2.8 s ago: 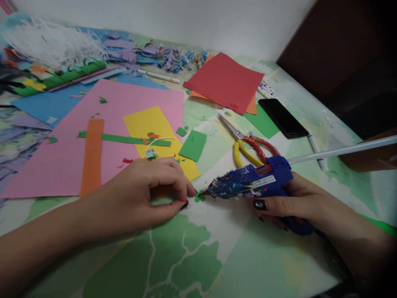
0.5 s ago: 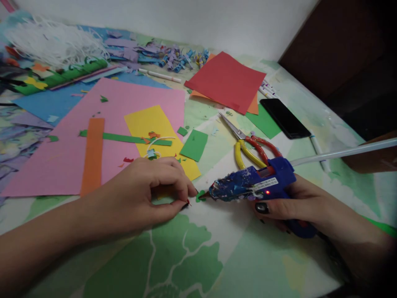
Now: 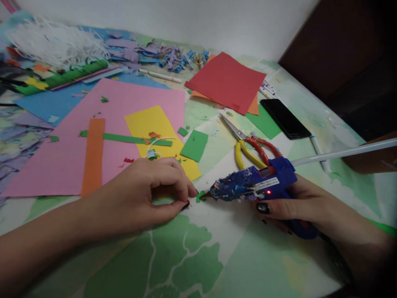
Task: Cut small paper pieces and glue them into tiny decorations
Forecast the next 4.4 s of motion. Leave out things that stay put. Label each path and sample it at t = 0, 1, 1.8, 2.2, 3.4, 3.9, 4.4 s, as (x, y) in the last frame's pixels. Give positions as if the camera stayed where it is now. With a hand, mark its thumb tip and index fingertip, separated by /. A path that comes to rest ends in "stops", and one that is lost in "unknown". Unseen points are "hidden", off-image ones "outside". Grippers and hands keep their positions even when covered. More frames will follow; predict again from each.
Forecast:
blue hot glue gun: (262, 184) (261, 184) outside outside outside stops
tiny red paper piece: (189, 202) (188, 201) (189, 202) (192, 201) (191, 196) (198, 200) (197, 199)
left hand: (183, 197)/(186, 207) (183, 198)/(186, 207) (184, 199)/(183, 207) (186, 199)/(184, 206) (184, 196)/(185, 199) (185, 195)/(193, 202) (189, 198)/(196, 207)

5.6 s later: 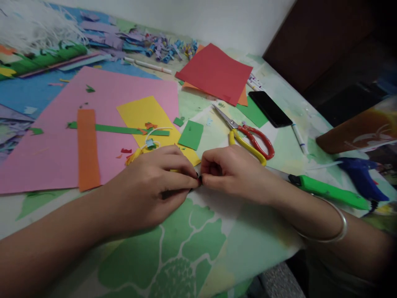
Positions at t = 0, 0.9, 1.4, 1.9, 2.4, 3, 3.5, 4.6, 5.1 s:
small green paper clover: (200, 180) (202, 179) (201, 178) (202, 178) (199, 180) (200, 175) (199, 173) (205, 173) (205, 170)
tiny red paper piece: hidden (202, 182) (200, 181) (203, 180) (201, 183) (203, 177) hidden (208, 175) (209, 174)
left hand: (193, 182)/(201, 191) (189, 189)/(204, 192) (193, 189)/(202, 193) (194, 193)/(206, 196) (192, 182)/(208, 187) (192, 180)/(196, 177) (200, 173)/(202, 178) (206, 175)/(208, 182) (205, 173)/(207, 180)
right hand: (205, 178)/(207, 181) (218, 186)/(208, 192) (213, 189)/(214, 198) (217, 185)/(213, 194) (215, 189)/(209, 194) (208, 184)/(203, 172) (207, 173)/(203, 170) (213, 176)/(209, 168) (213, 174)/(211, 167)

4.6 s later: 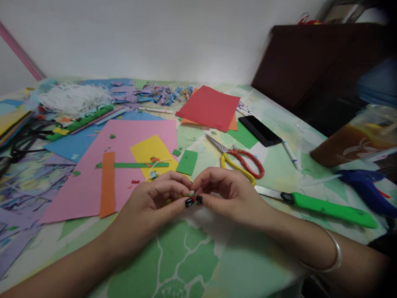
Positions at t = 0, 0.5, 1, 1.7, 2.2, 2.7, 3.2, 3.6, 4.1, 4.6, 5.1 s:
left hand: (193, 198)/(195, 204) (192, 197)/(194, 203) (190, 197)/(193, 201) (190, 197)/(195, 198) stops

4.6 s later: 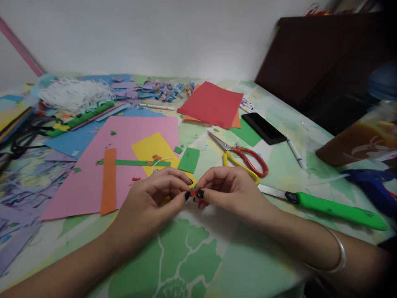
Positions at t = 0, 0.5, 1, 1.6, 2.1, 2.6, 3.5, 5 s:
small green paper clover: (194, 193) (194, 194) (194, 194) (195, 197) (195, 199) (197, 190) (204, 197) (189, 214)
tiny red paper piece: (193, 194) (193, 195) (192, 195) (193, 198) (194, 200) (196, 191) (203, 201) (191, 211)
left hand: (186, 193)/(192, 198) (189, 194)/(193, 200) (188, 194)/(193, 197) (189, 197)/(191, 202) (187, 198)/(191, 205) (157, 160)/(164, 159) (155, 161)/(154, 160) (154, 160)/(155, 154)
right hand: (199, 197)/(197, 192) (197, 199)/(197, 193) (198, 199)/(196, 193) (201, 202)/(196, 196) (200, 204)/(195, 200) (199, 195)/(197, 191) (209, 198)/(201, 196) (219, 187)/(200, 182)

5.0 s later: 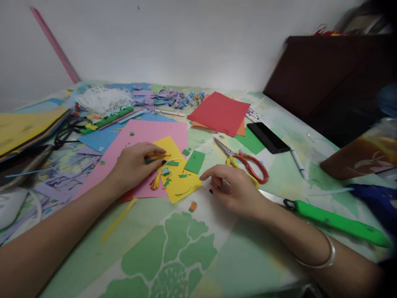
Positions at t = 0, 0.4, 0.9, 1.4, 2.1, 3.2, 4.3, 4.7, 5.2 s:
yellow tassel with white loop: (158, 179) (158, 179) hidden hidden hidden (211, 191) (222, 196) (225, 191) (225, 196)
left hand: (165, 159)/(166, 154) (180, 168)/(185, 163) (199, 187)/(201, 193) (196, 181)/(195, 187) (174, 162)/(171, 164) (217, 138)/(209, 140) (186, 196)/(188, 200) (170, 181)/(171, 182) (86, 239)/(95, 233)
right hand: (220, 188)/(204, 182) (207, 187)/(202, 177) (204, 186)/(201, 180) (267, 134)/(260, 134) (231, 157)/(225, 161) (215, 208)/(201, 167) (226, 200)/(205, 182) (230, 195)/(211, 178) (230, 202)/(209, 188)

